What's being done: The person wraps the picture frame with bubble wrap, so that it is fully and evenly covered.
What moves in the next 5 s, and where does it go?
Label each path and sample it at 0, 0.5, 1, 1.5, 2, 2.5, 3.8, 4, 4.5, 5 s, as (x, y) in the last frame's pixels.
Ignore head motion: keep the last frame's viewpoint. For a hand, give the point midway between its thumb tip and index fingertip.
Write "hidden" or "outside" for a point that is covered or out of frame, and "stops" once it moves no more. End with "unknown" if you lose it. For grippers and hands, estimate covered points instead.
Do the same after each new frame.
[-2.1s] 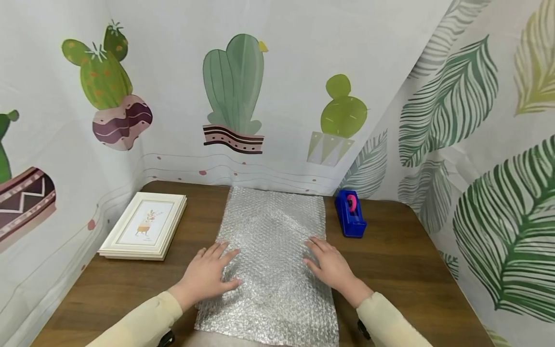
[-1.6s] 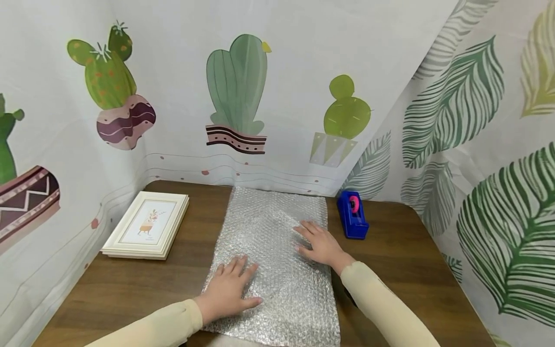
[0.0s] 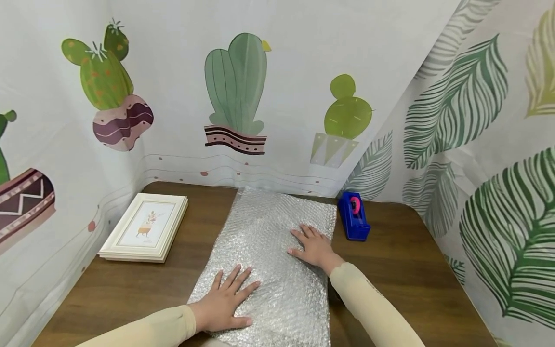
bubble wrap sheet: (271, 260) (267, 264) stops
left hand: (258, 303) (244, 306) (249, 303) (253, 306) (243, 305) (230, 303) (233, 304) (233, 304) (238, 301) (235, 298)
right hand: (292, 241) (295, 253) (297, 246) (302, 236) (303, 241) (305, 252) (309, 248) stops

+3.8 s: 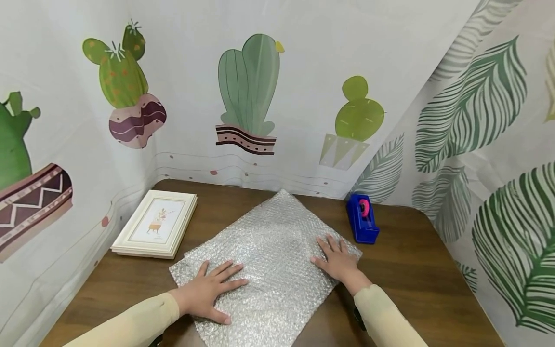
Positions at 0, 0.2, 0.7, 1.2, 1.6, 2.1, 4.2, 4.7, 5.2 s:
white picture frame with deer print: (156, 223) (156, 223) (156, 223) (156, 223) (156, 223) (156, 223) (160, 220) (165, 216) (189, 215)
left hand: (241, 303) (241, 302) (246, 299) (242, 297) (228, 267) (151, 214) (121, 231) unknown
right hand: (317, 249) (316, 249) (319, 247) (319, 247) (315, 223) (266, 207) (177, 243) (185, 238) (211, 237)

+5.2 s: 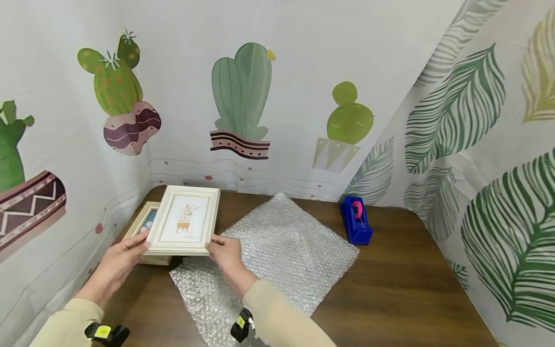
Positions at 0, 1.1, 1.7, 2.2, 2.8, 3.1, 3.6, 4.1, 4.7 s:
white picture frame with deer print: (184, 219) (245, 239) (263, 247) (268, 250) (268, 252) stops
left hand: (154, 236) (216, 258) (235, 267) (241, 270) (242, 270) (244, 270) (246, 269) (247, 270) (247, 258)
right hand: (206, 241) (271, 267) (290, 275) (294, 279) (294, 279) (297, 279) (299, 276) (297, 279) (295, 284)

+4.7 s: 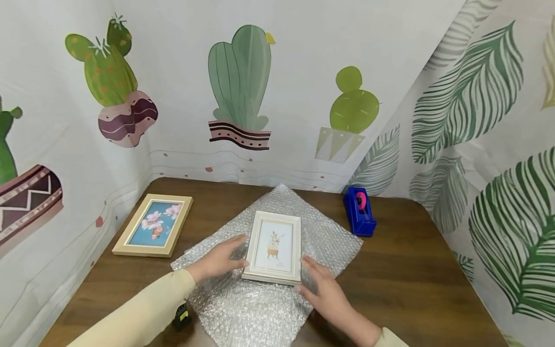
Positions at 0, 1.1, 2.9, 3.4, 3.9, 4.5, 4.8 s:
bubble wrap sheet: (269, 259) (269, 260) (273, 248) stops
right hand: (296, 278) (279, 340) (279, 250) stops

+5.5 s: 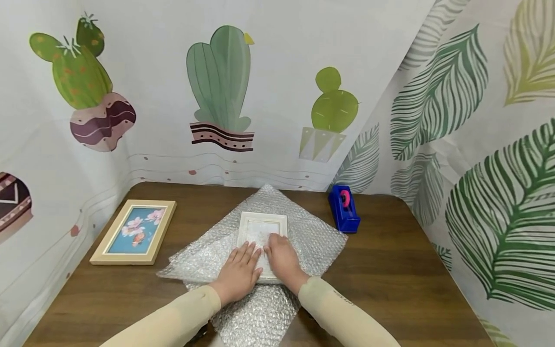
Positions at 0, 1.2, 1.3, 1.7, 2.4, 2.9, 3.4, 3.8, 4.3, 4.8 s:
right hand: (268, 246) (302, 207) (302, 206) (295, 203) (276, 201) (274, 199) (275, 214) (274, 221) (270, 229) (270, 234)

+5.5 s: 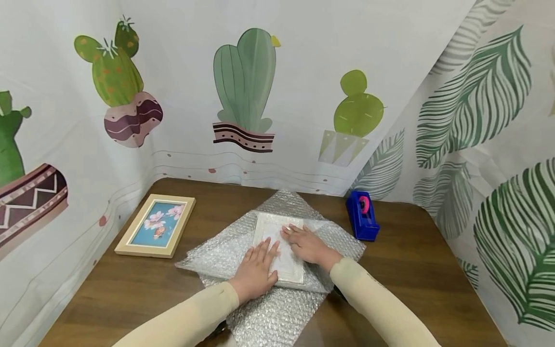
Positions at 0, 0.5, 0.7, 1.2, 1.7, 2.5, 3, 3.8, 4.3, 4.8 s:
right hand: (287, 237) (287, 237) (287, 238) (288, 228) (322, 224) (325, 217) unknown

